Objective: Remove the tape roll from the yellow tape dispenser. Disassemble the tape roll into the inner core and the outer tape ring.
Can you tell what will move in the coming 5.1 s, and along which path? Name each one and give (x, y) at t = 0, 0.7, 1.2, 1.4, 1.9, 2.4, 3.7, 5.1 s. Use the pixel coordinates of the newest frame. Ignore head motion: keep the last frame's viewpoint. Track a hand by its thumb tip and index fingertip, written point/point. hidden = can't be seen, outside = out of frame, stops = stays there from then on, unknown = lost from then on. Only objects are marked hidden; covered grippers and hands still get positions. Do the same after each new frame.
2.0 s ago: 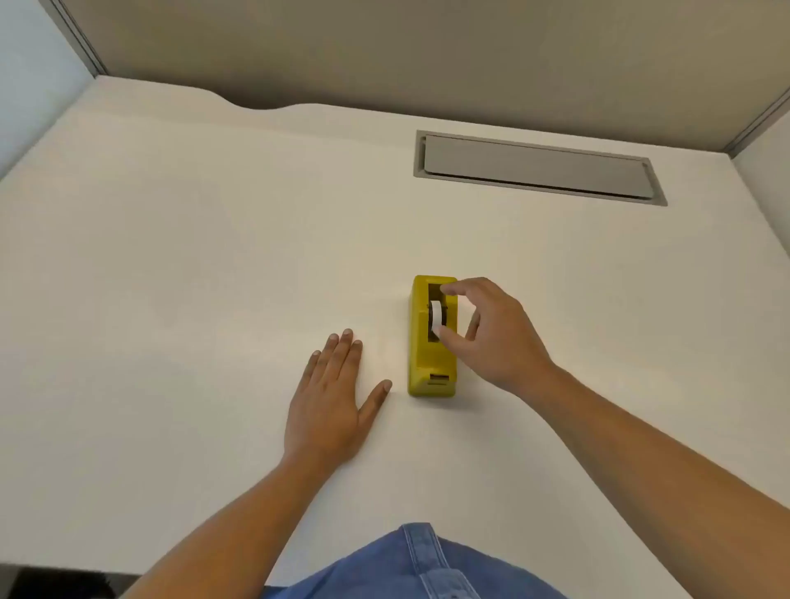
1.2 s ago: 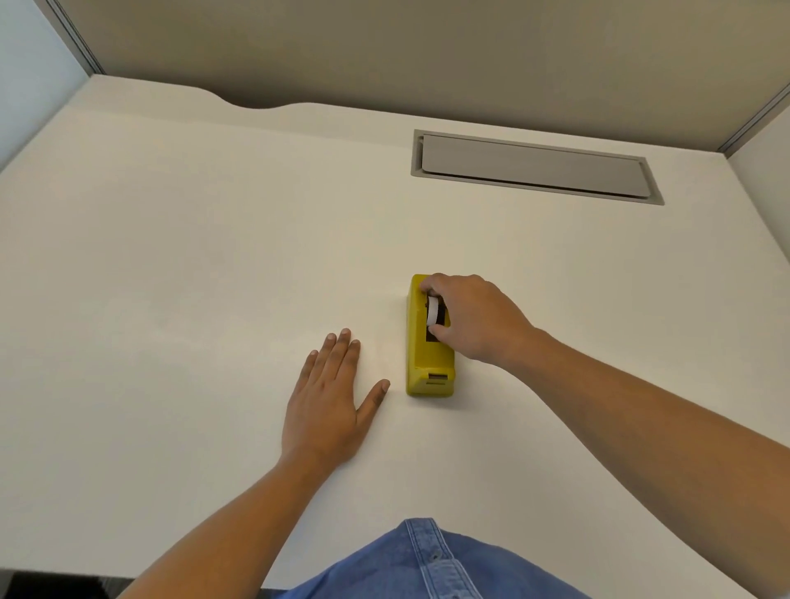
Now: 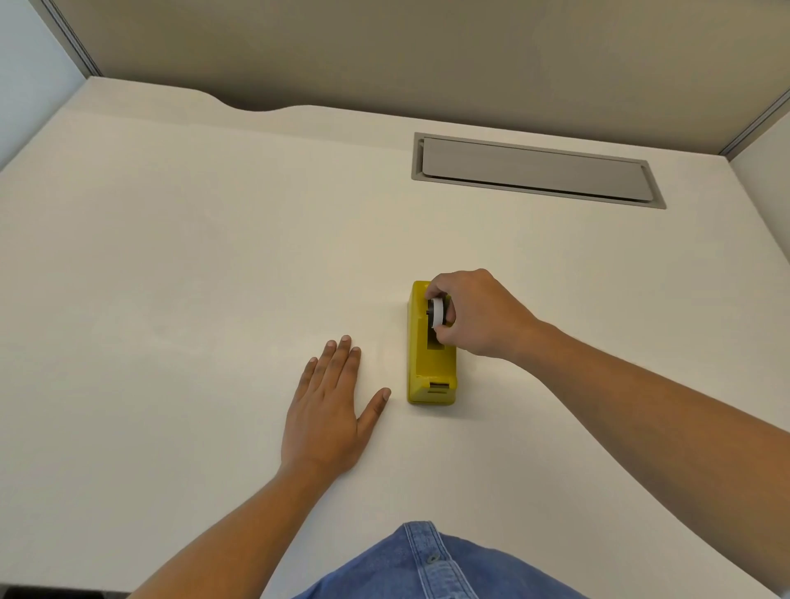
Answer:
white tape ring: (438, 311) (436, 307) (437, 342) (443, 362) (457, 403) (465, 386) (449, 375) (519, 346)
black inner core: (446, 311) (444, 307) (442, 341) (445, 362) (453, 402) (465, 390) (536, 359) (497, 343)
left hand: (382, 385)/(353, 341) (381, 385)/(353, 343) (372, 380)/(357, 349) (391, 358)/(382, 339) (459, 417)/(446, 391) (472, 408)/(458, 378) (468, 396)/(454, 351) (494, 335)/(502, 328)
right hand: (440, 330)/(427, 301) (439, 323)/(425, 306) (438, 353)/(423, 341) (437, 377)/(423, 361) (452, 432)/(430, 385) (475, 410)/(466, 376) (526, 368)/(534, 351) (532, 341)/(497, 329)

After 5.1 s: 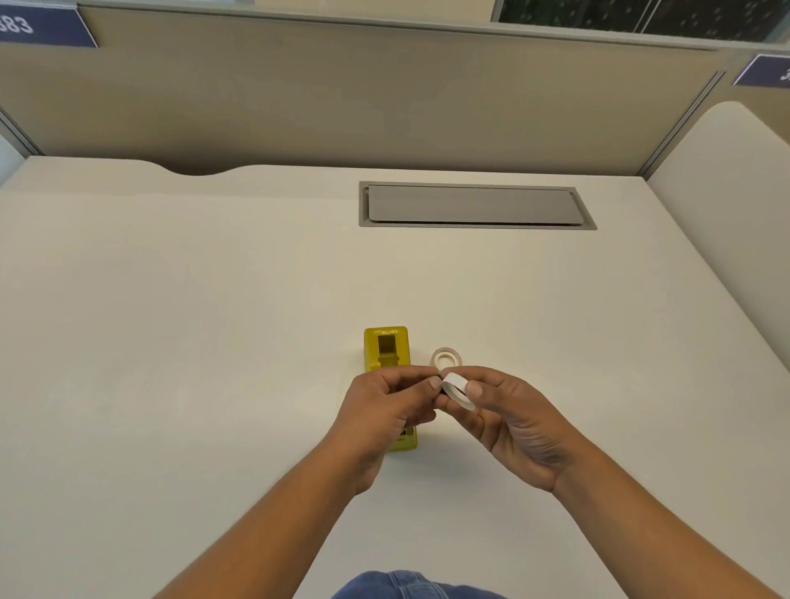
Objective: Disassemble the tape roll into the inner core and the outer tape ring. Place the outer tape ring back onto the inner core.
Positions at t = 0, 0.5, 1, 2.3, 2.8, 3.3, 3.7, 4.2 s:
white tape ring: (458, 390) (482, 381) (482, 381) hidden hidden hidden hidden hidden
black inner core: (442, 387) (408, 379) (409, 378) (401, 418) (404, 446) (407, 446) (407, 426) (396, 384)
beige translucent tape roll: (446, 361) (446, 361) (446, 361) (430, 417) (420, 450) (419, 448) (416, 426) (404, 384)
left hand: (438, 379)/(445, 371) (411, 379)/(402, 371) (406, 380)/(400, 369) (402, 436)/(396, 400) (408, 464)/(405, 429) (407, 464)/(403, 432) (396, 438)/(400, 417) (385, 386)/(386, 380)
right hand: (465, 386)/(439, 374) (470, 394)/(478, 362) (464, 394)/(480, 351) (429, 449)/(422, 395) (418, 486)/(408, 416) (418, 487)/(427, 428) (425, 429)/(416, 410) (407, 382)/(408, 380)

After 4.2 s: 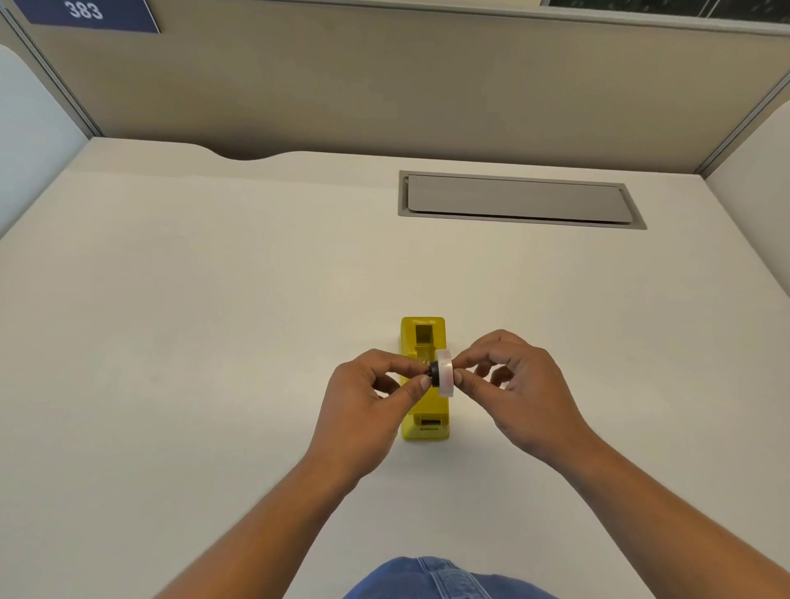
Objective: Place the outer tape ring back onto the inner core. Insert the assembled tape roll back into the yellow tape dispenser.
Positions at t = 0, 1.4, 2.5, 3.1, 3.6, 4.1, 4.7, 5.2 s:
black inner core: (437, 373) (422, 346) (421, 349) (421, 358) stops
beige translucent tape roll: (444, 373) (428, 348) (428, 353) stops
left hand: (426, 374)/(427, 368) (420, 349)/(424, 330) (419, 351)/(421, 329) (411, 360)/(416, 332) (429, 381)/(431, 334) (431, 366)/(431, 337) (431, 363)/(433, 347) (437, 373)/(434, 341)
right hand: (448, 372)/(449, 370) (436, 351)/(433, 342) (433, 365)/(433, 342) (429, 378)/(414, 341) (427, 379)/(416, 337) (426, 359)/(424, 354) (426, 354)/(427, 357) (426, 360)/(427, 362)

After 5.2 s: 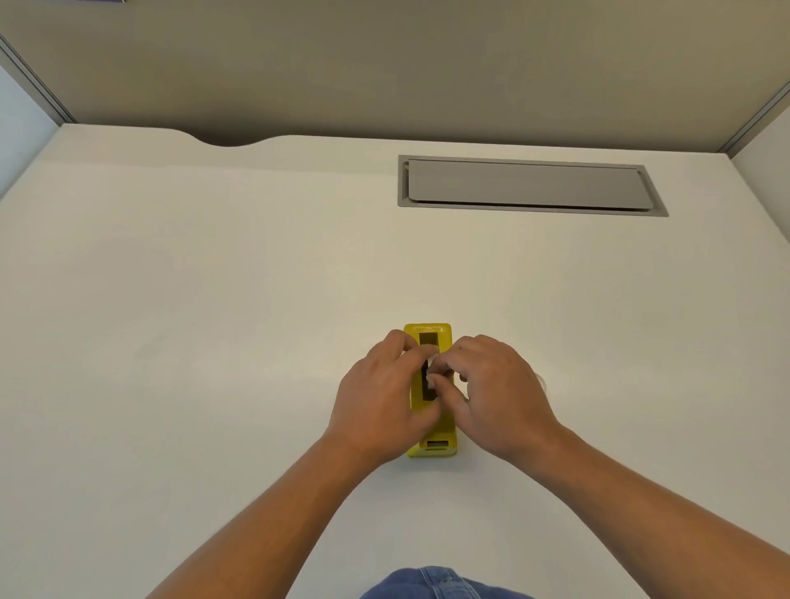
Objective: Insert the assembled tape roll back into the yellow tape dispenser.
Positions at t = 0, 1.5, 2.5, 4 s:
left hand: (444, 391)/(440, 353) (444, 448)/(414, 345) (445, 451)/(414, 347) (431, 450)/(415, 351)
right hand: (432, 377)/(433, 379) (437, 453)/(437, 449) (435, 470)/(441, 459) (432, 455)/(441, 442)

